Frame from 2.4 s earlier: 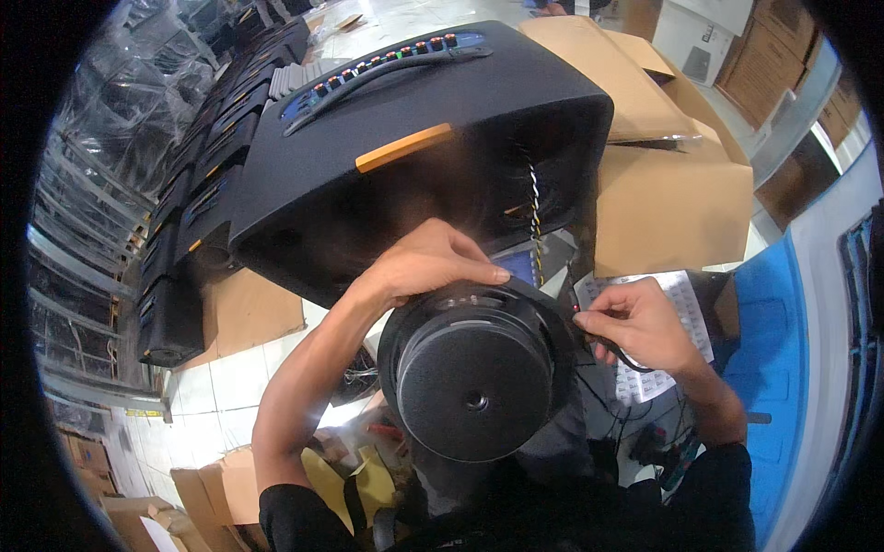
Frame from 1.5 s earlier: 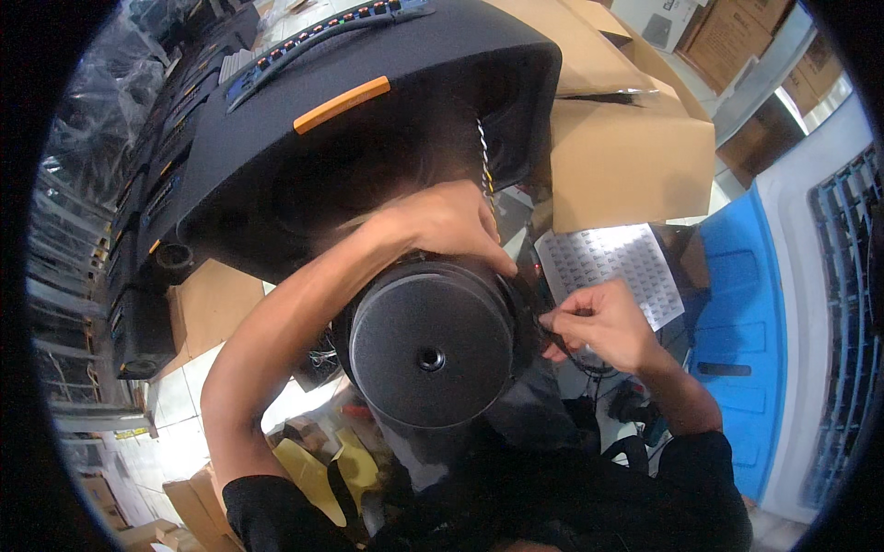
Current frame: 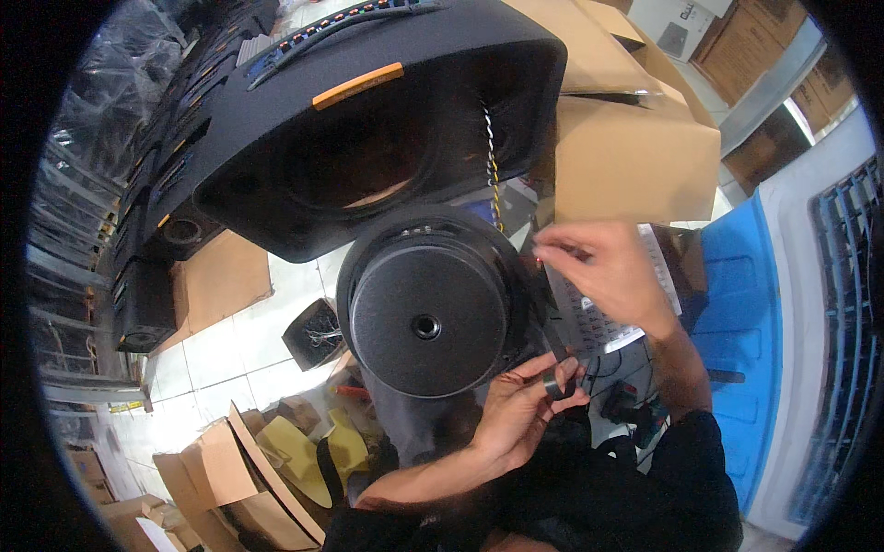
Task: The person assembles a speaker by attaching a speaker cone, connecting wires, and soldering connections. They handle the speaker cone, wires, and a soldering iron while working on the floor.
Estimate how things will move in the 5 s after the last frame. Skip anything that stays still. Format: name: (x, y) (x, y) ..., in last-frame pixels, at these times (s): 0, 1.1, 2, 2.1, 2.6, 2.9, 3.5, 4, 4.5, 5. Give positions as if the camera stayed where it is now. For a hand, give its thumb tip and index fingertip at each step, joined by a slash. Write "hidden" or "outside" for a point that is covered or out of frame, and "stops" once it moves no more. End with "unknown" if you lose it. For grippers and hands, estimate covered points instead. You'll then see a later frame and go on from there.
black foam gasket strip: (548, 335) (536, 355) (513, 380) (506, 381) (485, 397) (474, 397) (466, 401) (470, 400) hidden hidden
left hand: (565, 362)/(571, 358) (537, 386)/(540, 374) (500, 405)/(502, 387) (488, 407)/(492, 390) (449, 410)/(451, 407) (441, 403)/(441, 401) (451, 413)/(445, 410) (446, 408)/(441, 405) (436, 401)/(429, 390) (433, 404)/(427, 398)
right hand: (541, 254)/(540, 244) (532, 282)/(534, 271) (526, 350)/(525, 346) (521, 353)/(519, 348) (513, 367)/(518, 360) (504, 376)/(509, 371) (484, 393)/(480, 383) (490, 389)/(490, 376) (470, 396)/(473, 388) (474, 398)/(473, 390)

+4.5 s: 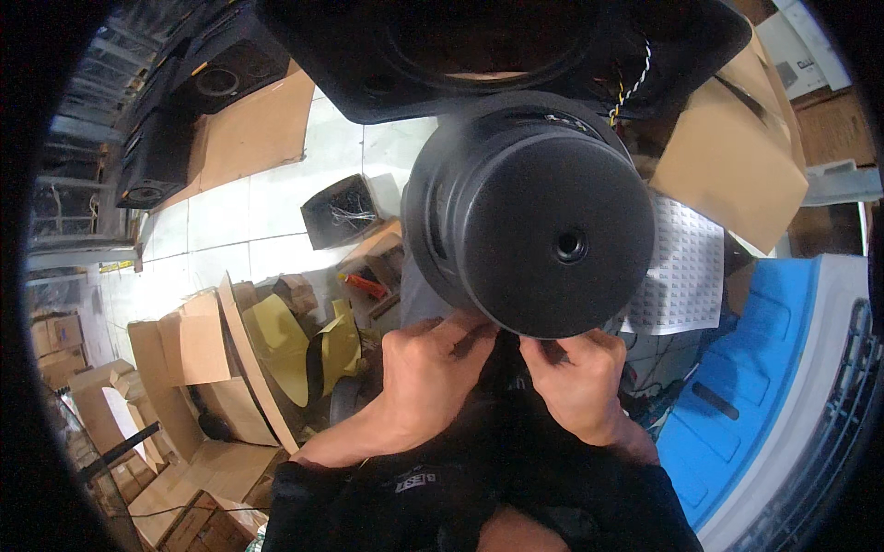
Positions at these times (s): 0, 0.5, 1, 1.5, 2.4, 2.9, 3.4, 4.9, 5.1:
left hand: (487, 332)/(482, 316) (482, 335)/(479, 325) (469, 316)/(440, 298) (473, 314)/(431, 312) (468, 313)/(442, 313) (472, 337)/(437, 321) (582, 317)/(574, 191) (569, 315)/(569, 205) (577, 317)/(580, 212)
right hand: (525, 337)/(535, 329) (528, 340)/(532, 331) (524, 336)/(534, 326) (526, 337)/(534, 327) (654, 246)/(649, 239) (647, 234)/(658, 209) (611, 257)/(624, 223) (568, 141)/(565, 126) (546, 152)/(542, 134)

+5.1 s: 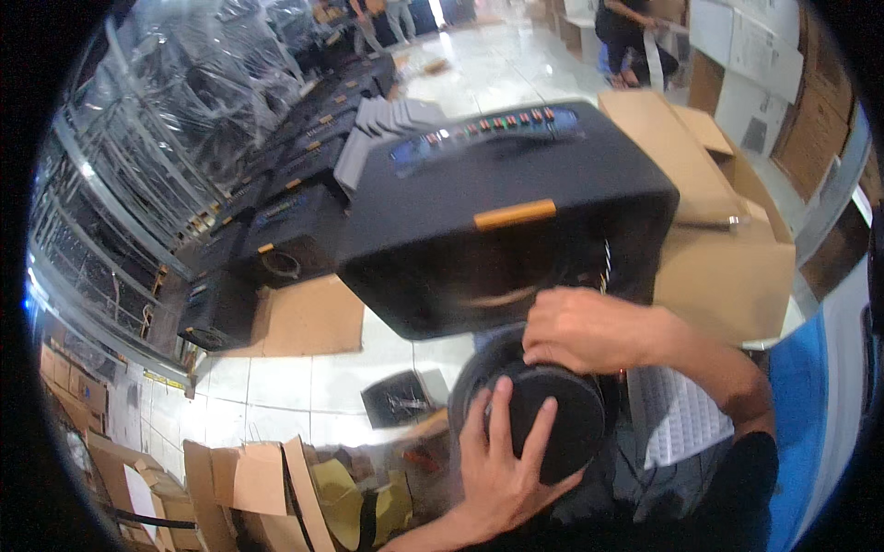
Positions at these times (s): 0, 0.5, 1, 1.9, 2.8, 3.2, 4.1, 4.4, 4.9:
large black woofer speaker driver: (530, 407) (531, 406) (529, 415) (437, 342) (430, 152) (423, 155) (421, 164) (413, 162) (414, 170)
left hand: (577, 466)/(554, 402) (572, 456)/(557, 397) (575, 474)/(496, 426) (532, 489)/(469, 453) (548, 470)/(516, 445) (547, 471)/(518, 448) stops
right hand: (537, 361)/(535, 347) (533, 349)/(538, 341) (590, 449)/(482, 416) (527, 381)/(399, 242) (374, 136)/(419, 96) (357, 139)/(407, 104) (393, 164)/(380, 118) (383, 162)/(387, 111) (371, 169)/(389, 119)

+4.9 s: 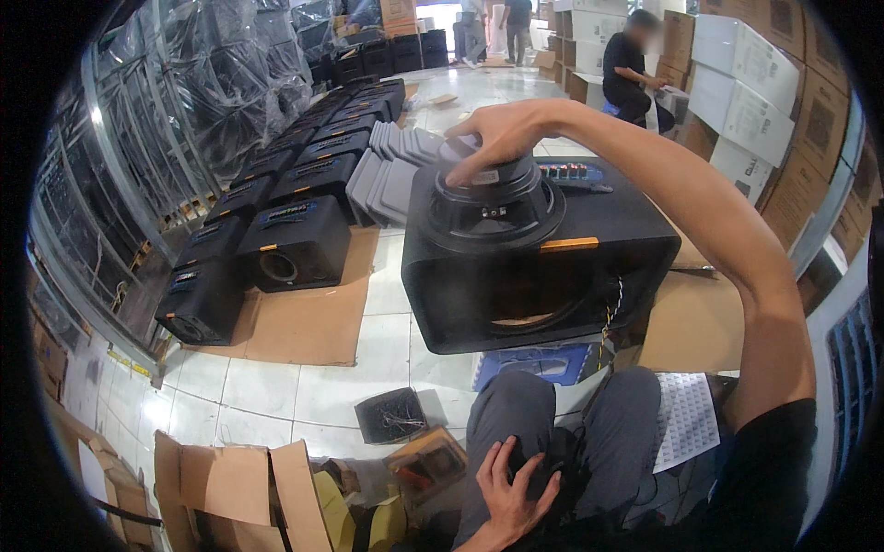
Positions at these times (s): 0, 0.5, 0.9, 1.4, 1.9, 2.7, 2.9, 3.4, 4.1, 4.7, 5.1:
left hand: (555, 475)/(540, 456) outside (656, 529)/(658, 506) (496, 481)/(497, 480) unknown
right hand: (454, 186)/(456, 145) (641, 273)/(648, 222) (631, 348)/(638, 320) (620, 359)/(623, 341) (620, 357)/(621, 340) (642, 341)/(638, 328) (645, 341)/(641, 327) (650, 338)/(642, 323) (634, 338)/(632, 329) (614, 358)/(619, 347) (618, 361)/(621, 350)

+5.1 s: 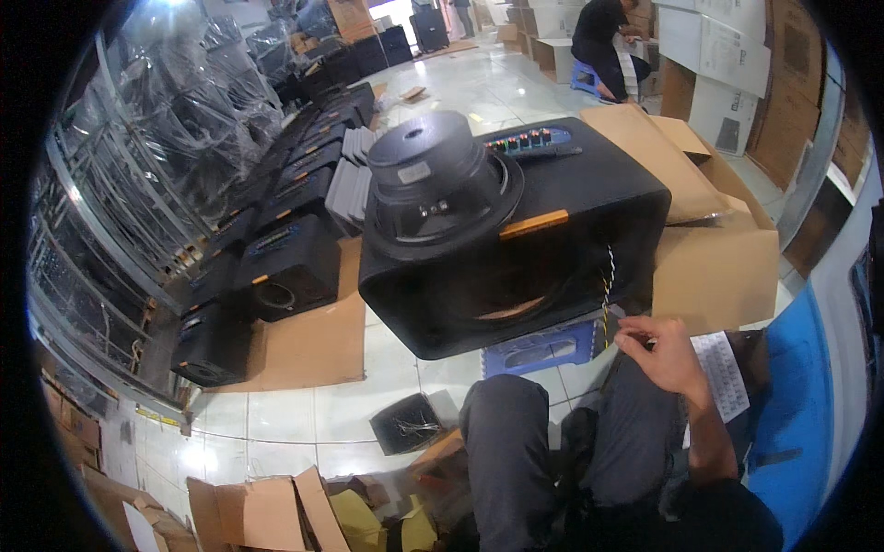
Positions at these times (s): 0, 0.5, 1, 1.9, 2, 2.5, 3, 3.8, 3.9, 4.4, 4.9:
small silver-backed tweeter: hidden (326, 437) (579, 331) (620, 305) (618, 306) (616, 310) (577, 327) (552, 345) stops
left hand: (241, 546)/(240, 550) (288, 480)/(297, 472) (511, 340)/(529, 348) (598, 359)/(594, 339) (601, 362)/(595, 342) (596, 371)/(575, 326) (599, 381)/(527, 289) (483, 375)/(543, 307) (487, 371)/(545, 313) (488, 351)/(555, 315) (486, 349)/(557, 314)
right hand: (621, 340)/(624, 325) (610, 366)/(605, 332) (595, 392)/(567, 272) (635, 345)/(603, 245) (635, 348)/(601, 247) (629, 349)/(598, 250) (573, 362)/(584, 277) (610, 360)/(610, 349) (612, 365)/(609, 356) (608, 355)/(608, 351) (603, 368)/(604, 360)

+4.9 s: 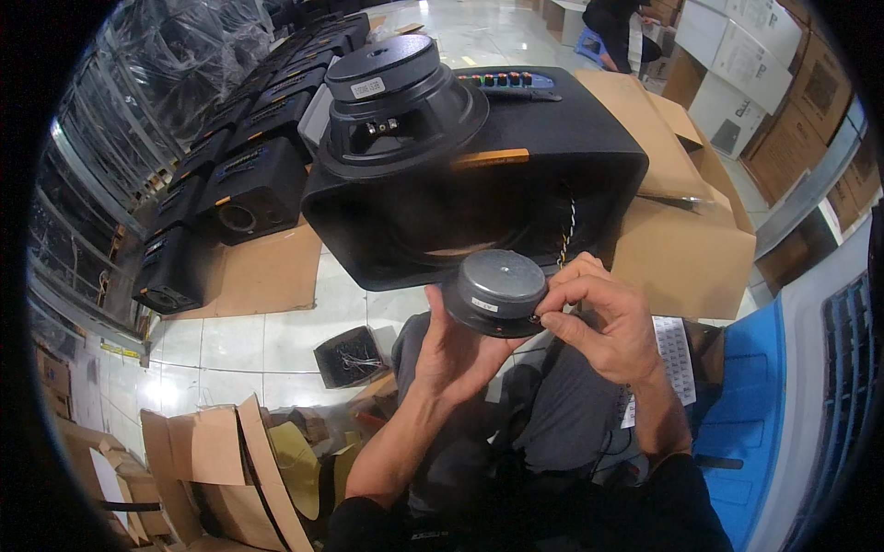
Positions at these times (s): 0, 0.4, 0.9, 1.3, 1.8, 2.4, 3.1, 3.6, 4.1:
small silver-backed tweeter: (499, 290) (511, 301) (510, 301) (512, 301) (523, 311) (586, 109) stops
white and black twisted wire: (572, 217) (572, 217) (572, 217) (572, 217) (572, 217) (572, 217) (572, 217) (557, 227) (591, 269)
left hand: (420, 282)/(505, 258) (428, 282)/(518, 271) (426, 282)/(515, 269) (459, 326)/(495, 259) (485, 350)/(492, 263) (513, 362)/(518, 265) (497, 354)/(501, 279) (564, 273)/(573, 256) (572, 270)/(582, 265)
right hand: (543, 324)/(546, 315) (543, 339)/(552, 325) (542, 342)/(547, 327) (576, 303)/(576, 281) (526, 367)/(508, 252) (565, 99)/(612, 98) (611, 124)/(633, 139) (558, 274)/(561, 273) (600, 280)/(590, 291)

